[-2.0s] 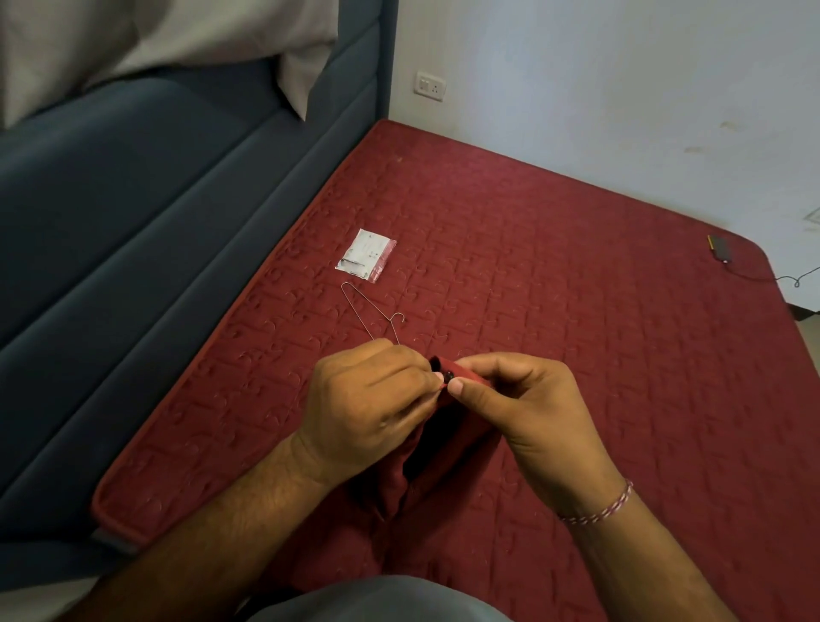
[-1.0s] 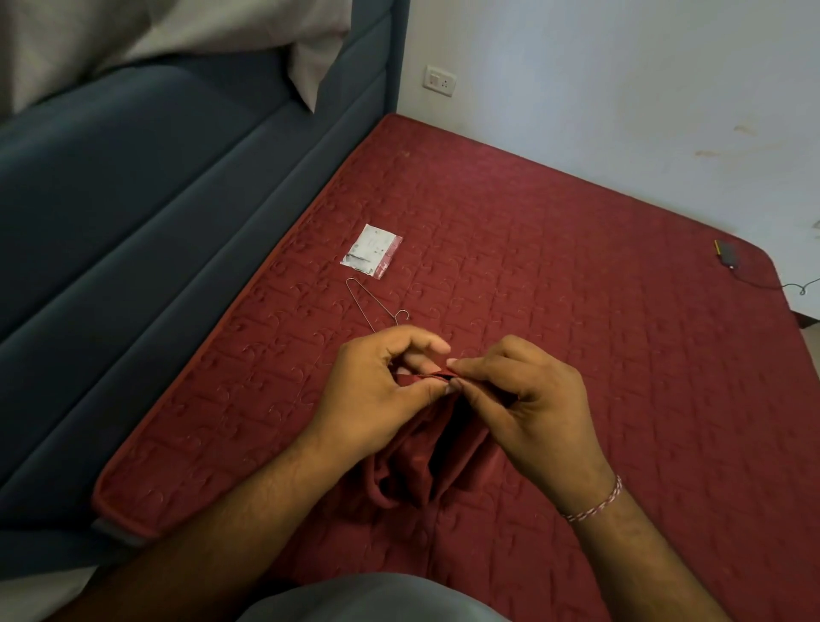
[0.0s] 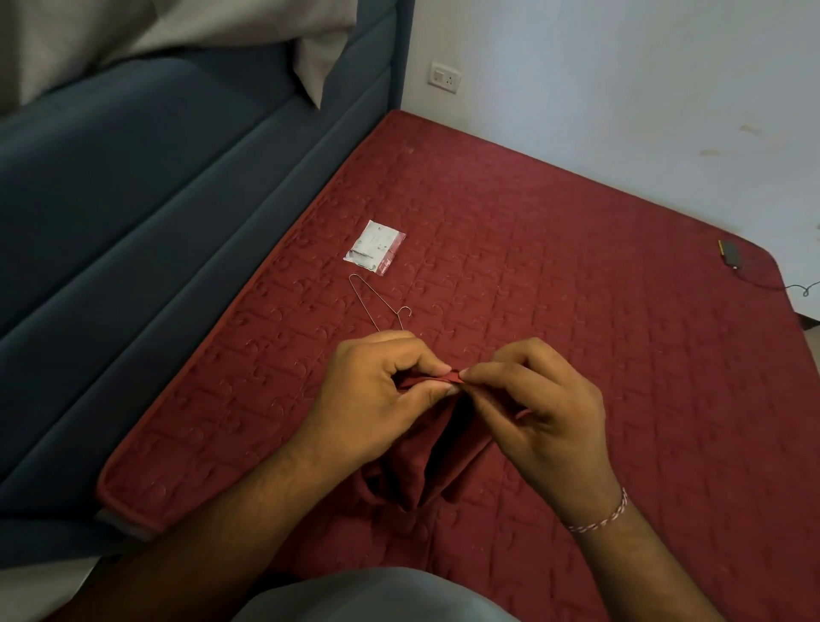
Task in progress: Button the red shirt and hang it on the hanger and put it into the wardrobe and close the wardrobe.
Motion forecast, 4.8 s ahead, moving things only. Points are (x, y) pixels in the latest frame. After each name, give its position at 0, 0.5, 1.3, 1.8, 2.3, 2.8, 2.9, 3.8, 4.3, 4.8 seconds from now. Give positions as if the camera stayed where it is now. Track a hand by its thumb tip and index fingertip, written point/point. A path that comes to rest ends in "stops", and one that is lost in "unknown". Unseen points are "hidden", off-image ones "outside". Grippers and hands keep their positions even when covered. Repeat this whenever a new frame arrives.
red button-up shirt: (429, 451) (424, 453) (398, 427) (424, 405) (452, 456) (435, 419) (444, 419) (453, 433) (444, 445) (408, 444)
left hand: (453, 380)/(446, 370) (453, 383)/(438, 378) (326, 302)/(334, 290) (377, 297)/(375, 290) (445, 343)/(442, 344) (429, 331)/(429, 327) (437, 331)/(438, 317) (464, 366)/(464, 347) (455, 347)/(450, 351) (372, 362)/(379, 364)
right hand: (474, 378)/(471, 371) (465, 375)/(464, 375) (485, 418)/(491, 423) (496, 372)/(482, 365) (494, 363)/(499, 334) (501, 353)/(488, 353) (494, 358)/(482, 348) (480, 360)/(480, 352) (476, 352)/(476, 355) (475, 417)/(481, 412)

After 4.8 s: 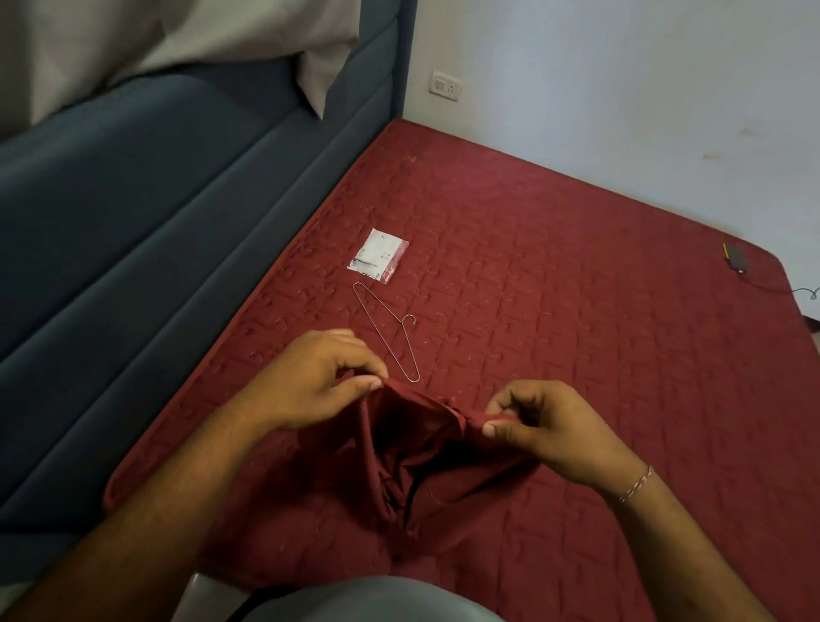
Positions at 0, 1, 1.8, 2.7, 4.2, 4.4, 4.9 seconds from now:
red button-up shirt: (416, 459) (435, 439) (462, 483) (447, 481) (495, 482) (495, 482) (457, 461)
left hand: (379, 377)/(387, 379) (406, 342)/(406, 321) (480, 385)/(475, 375) (460, 366)/(448, 376) (484, 380)/(485, 371) (486, 391)/(486, 385) (468, 400)/(486, 371)
right hand: (484, 431)/(490, 426) (496, 392)/(490, 387) (494, 385)/(490, 375) (482, 386)/(484, 389) (519, 400)/(512, 381) (508, 400)/(509, 394) (483, 397)/(481, 392)

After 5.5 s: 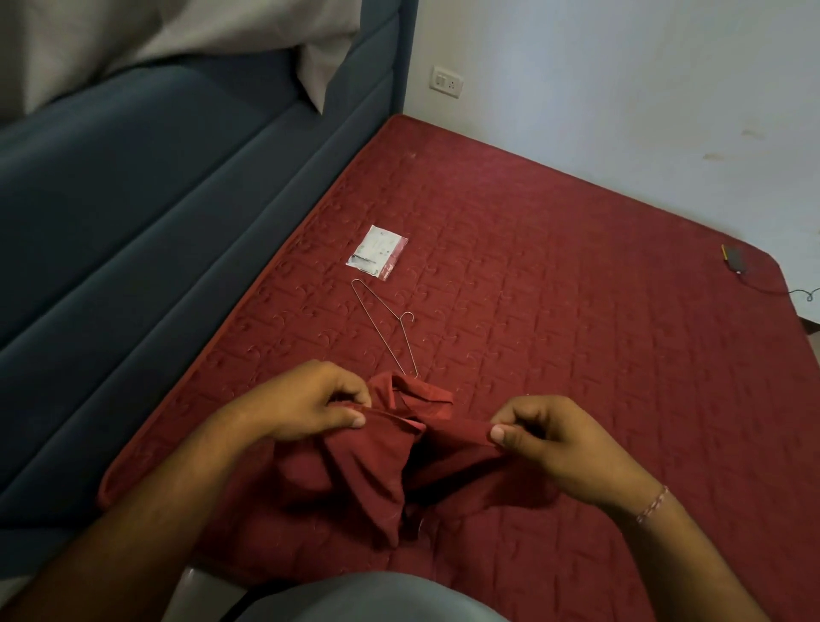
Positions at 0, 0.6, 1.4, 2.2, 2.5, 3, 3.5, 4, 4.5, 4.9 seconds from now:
red button-up shirt: (410, 462) (421, 435) (463, 461) (445, 462) (453, 450) (390, 408) (400, 384) (433, 389) (399, 435) (377, 433)
left hand: (365, 420)/(365, 420) (334, 308)/(336, 296) (472, 375)/(464, 369) (458, 386)/(457, 386) (457, 377)/(458, 381) (382, 364)/(395, 372) (384, 461)/(385, 445) (404, 358)/(408, 345) (407, 378)/(422, 394) (380, 334)/(379, 322)
right hand: (490, 432)/(496, 448) (525, 390)/(523, 391) (492, 380)/(483, 368) (476, 398)/(487, 405) (468, 404)/(431, 416) (419, 441)/(406, 417) (433, 358)/(432, 324) (469, 385)/(470, 372) (443, 389)/(441, 403) (437, 386)/(441, 383)

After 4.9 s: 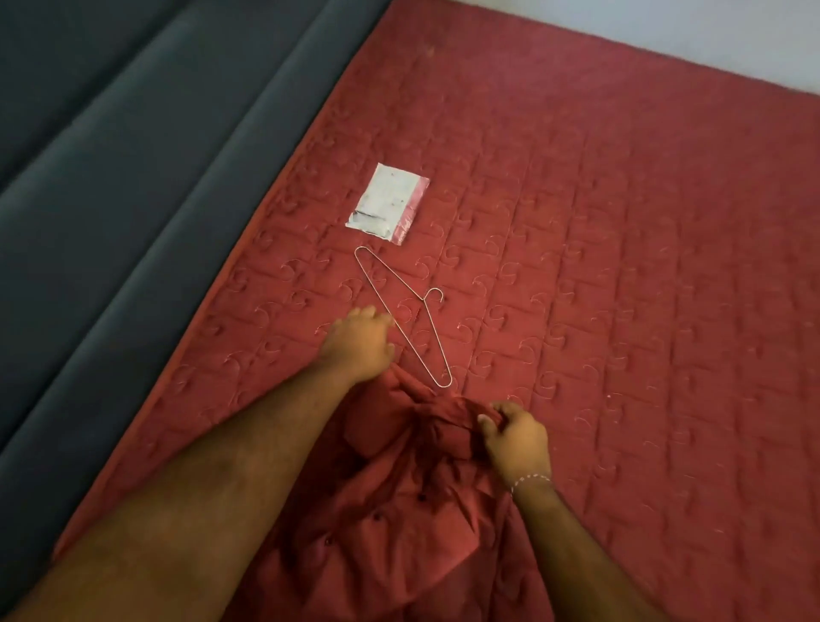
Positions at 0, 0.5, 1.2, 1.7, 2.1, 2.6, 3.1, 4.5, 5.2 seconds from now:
red button-up shirt: (397, 494) (419, 472) (515, 501) hidden hidden outside outside hidden outside
metal wire hanger: (407, 312) (413, 322) (546, 395) hidden hidden hidden hidden hidden hidden
left hand: (392, 346)/(390, 324) (387, 334)/(401, 294) (504, 386)/(522, 343) unknown
right hand: (482, 418)/(487, 411) (518, 410)/(517, 404) (586, 371)/(590, 371) unknown

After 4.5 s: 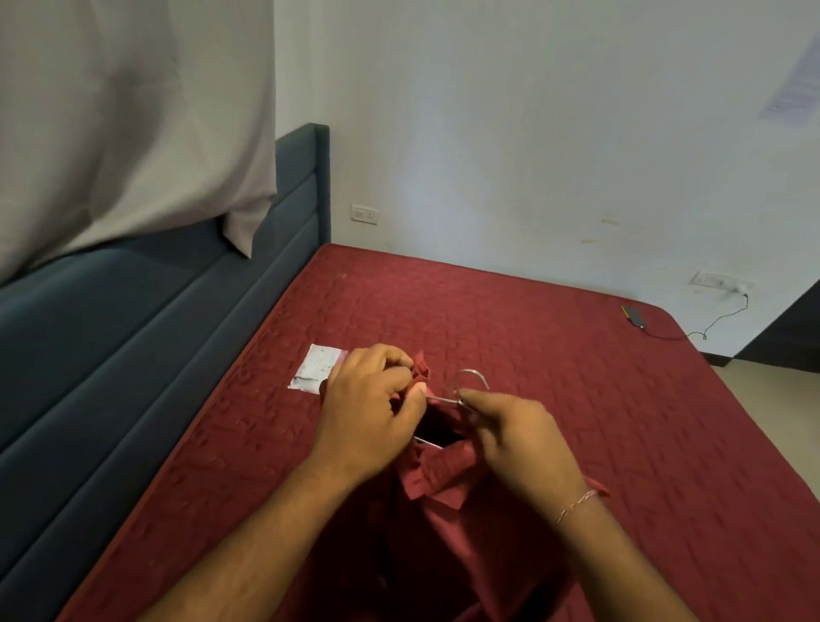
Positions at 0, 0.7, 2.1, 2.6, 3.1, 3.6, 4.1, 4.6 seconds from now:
red button-up shirt: (461, 526) (432, 530) (384, 490) (370, 492) (346, 512) (329, 508) (301, 495) (273, 484)
metal wire hanger: (448, 413) (440, 425) (396, 402) (388, 396) (401, 403) (393, 393) (364, 379) (339, 369)
left hand: (419, 381)/(404, 402) (412, 473)/(412, 459) (371, 426)/(367, 443) (364, 439)/(379, 437) (362, 436)/(361, 435) (343, 420)/(351, 425) (321, 407)/(319, 354) (297, 396)/(300, 386)
right hand: (476, 419)/(454, 390) (458, 414)/(443, 408) (393, 440)/(394, 429) (378, 442)/(381, 428) (370, 442)/(370, 427) (358, 418)/(359, 411) (335, 402)/(334, 398) (314, 381)/(316, 379)

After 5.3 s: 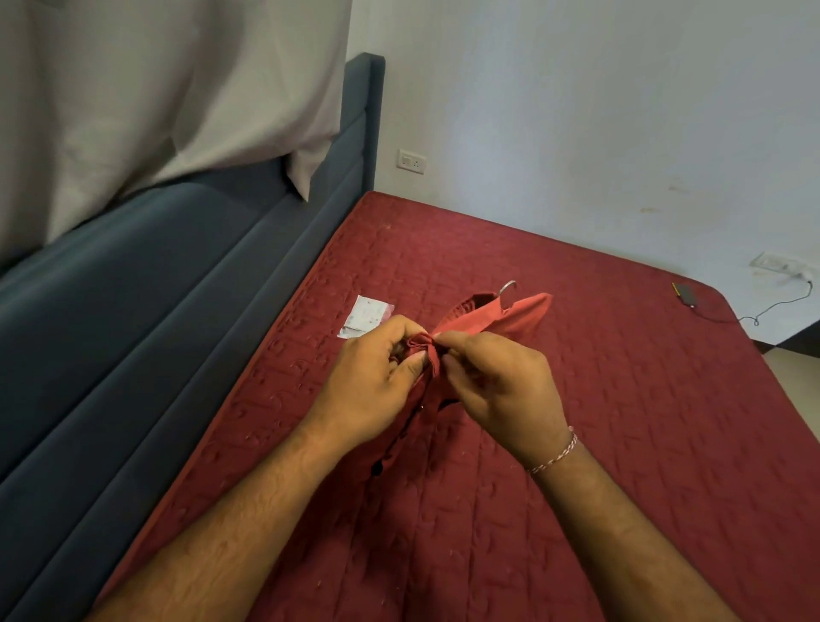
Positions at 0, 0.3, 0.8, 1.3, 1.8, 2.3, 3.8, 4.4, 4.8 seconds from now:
red button-up shirt: (429, 410) (440, 415) (422, 571) hidden hidden hidden hidden hidden hidden
metal wire hanger: (484, 318) (481, 347) (390, 460) hidden hidden hidden hidden hidden hidden
left hand: (420, 355)/(430, 350) (414, 378)/(427, 366) outside/(314, 512) unknown
right hand: (451, 354)/(439, 335) (514, 328)/(525, 308) (426, 420)/(415, 426) unknown

